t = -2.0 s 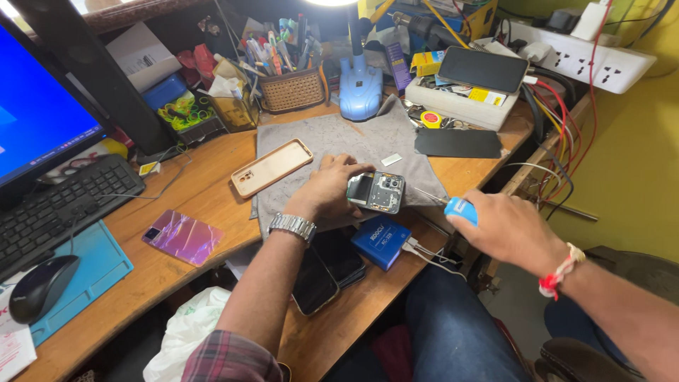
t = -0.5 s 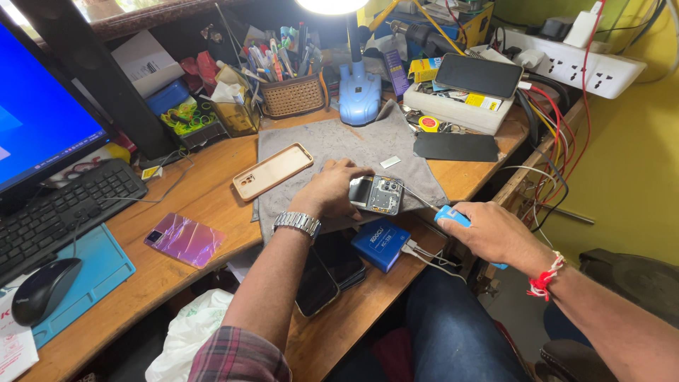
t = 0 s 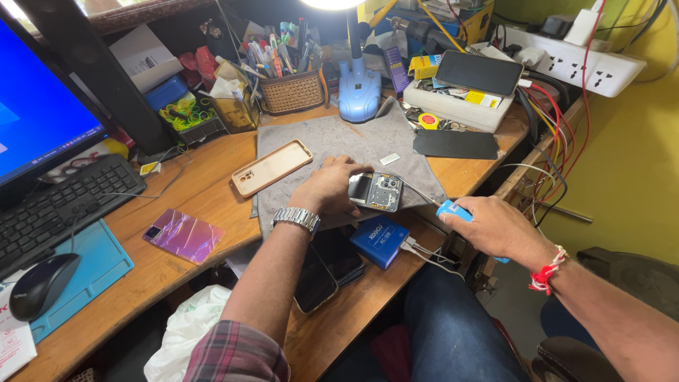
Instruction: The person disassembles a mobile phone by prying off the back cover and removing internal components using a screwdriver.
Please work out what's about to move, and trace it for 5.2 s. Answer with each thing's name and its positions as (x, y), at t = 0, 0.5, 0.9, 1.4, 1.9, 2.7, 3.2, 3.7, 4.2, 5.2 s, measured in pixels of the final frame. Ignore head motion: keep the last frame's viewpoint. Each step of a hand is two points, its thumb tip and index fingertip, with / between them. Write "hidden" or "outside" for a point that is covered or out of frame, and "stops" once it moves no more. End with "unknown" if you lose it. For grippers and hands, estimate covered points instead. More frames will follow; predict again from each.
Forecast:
right hand: (445, 216)/(458, 223) (443, 215)/(459, 224) (442, 214)/(458, 222) (448, 212)/(466, 216) (446, 209)/(466, 214) (447, 210)/(465, 214) (448, 211)/(465, 213) (449, 211)/(469, 215) (451, 210)/(469, 213) (445, 209)/(465, 210)

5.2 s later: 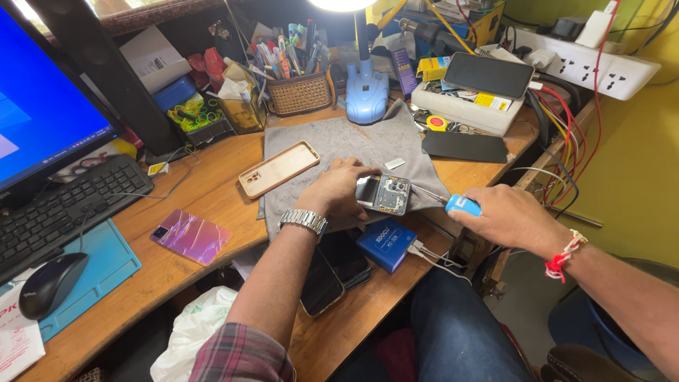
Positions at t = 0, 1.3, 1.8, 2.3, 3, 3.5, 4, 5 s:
right hand: (453, 213)/(472, 214) (449, 220)/(461, 222) (449, 220)/(462, 222) (451, 221)/(462, 221) (451, 219)/(462, 219) (451, 219)/(462, 220) (450, 218)/(468, 220) (445, 216)/(462, 218)

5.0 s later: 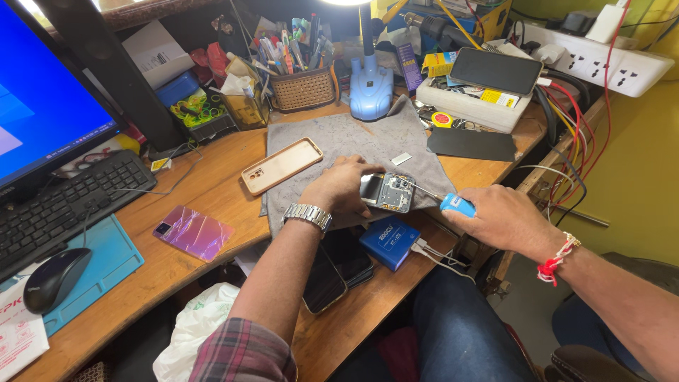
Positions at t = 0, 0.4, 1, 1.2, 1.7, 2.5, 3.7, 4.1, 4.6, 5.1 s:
blue electric screwdriver: (459, 206) (457, 207) (431, 256) (400, 259) (387, 259) (385, 257) (383, 257) (453, 256) (483, 239) (484, 233)
left hand: (364, 222)/(384, 169) (363, 222)/(385, 170) (370, 219)/(359, 168) (372, 220)/(358, 177) (369, 223)/(358, 178) (367, 222)/(359, 180) (364, 222)/(357, 179) (366, 231)/(364, 176) (381, 194)/(332, 155) (387, 186)/(331, 172)
right hand: (448, 213)/(465, 214) (445, 212)/(461, 215) (429, 229)/(415, 242) (408, 232)/(388, 242) (398, 232)/(376, 242) (398, 231)/(374, 242) (395, 231)/(372, 241) (439, 232)/(434, 244) (459, 220)/(465, 239) (454, 218)/(470, 236)

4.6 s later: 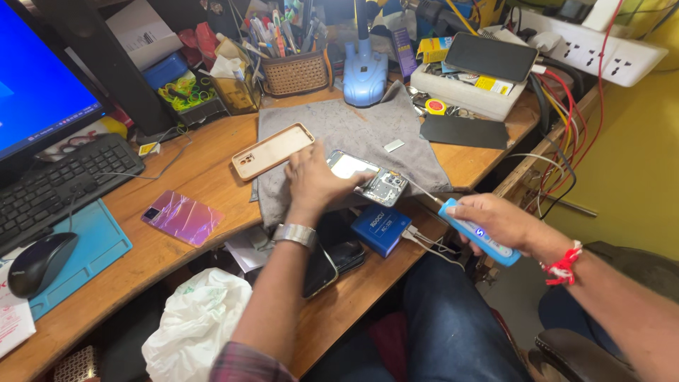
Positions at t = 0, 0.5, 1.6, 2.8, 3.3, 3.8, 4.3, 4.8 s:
blue electric screwdriver: (472, 227) (473, 221) (471, 228) (461, 225) (458, 224) stops
left hand: (372, 181)/(323, 140) (378, 173)/(322, 158) stops
right hand: (449, 208)/(454, 227) (444, 206)/(459, 224) (446, 211)/(458, 229) (437, 208)/(450, 227) stops

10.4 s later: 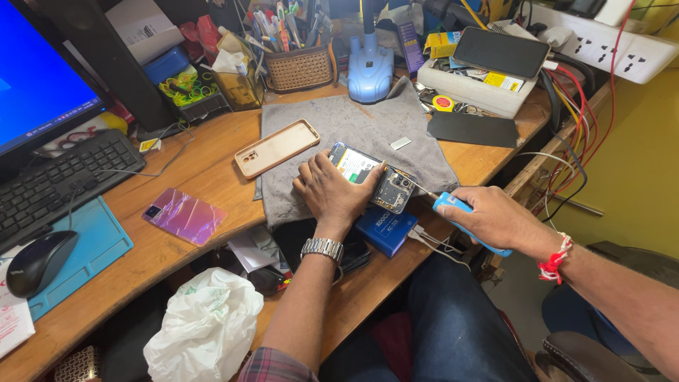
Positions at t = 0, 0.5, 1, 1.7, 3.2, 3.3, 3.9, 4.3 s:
blue electric screwdriver: (465, 220) (461, 217) (458, 217) (462, 218) (457, 213) (456, 212) (397, 249) (391, 249)
left hand: (385, 171)/(329, 157) (386, 170)/(330, 157) (387, 170)/(331, 157) (386, 170)/(330, 156) (352, 162)/(330, 153) stops
right hand: (439, 206)/(454, 217) (436, 204)/(451, 216) (435, 205)/(447, 214) (438, 207)/(452, 217) (433, 203)/(446, 212) (437, 200)/(449, 211) (401, 222)/(385, 232) (397, 221)/(381, 231)

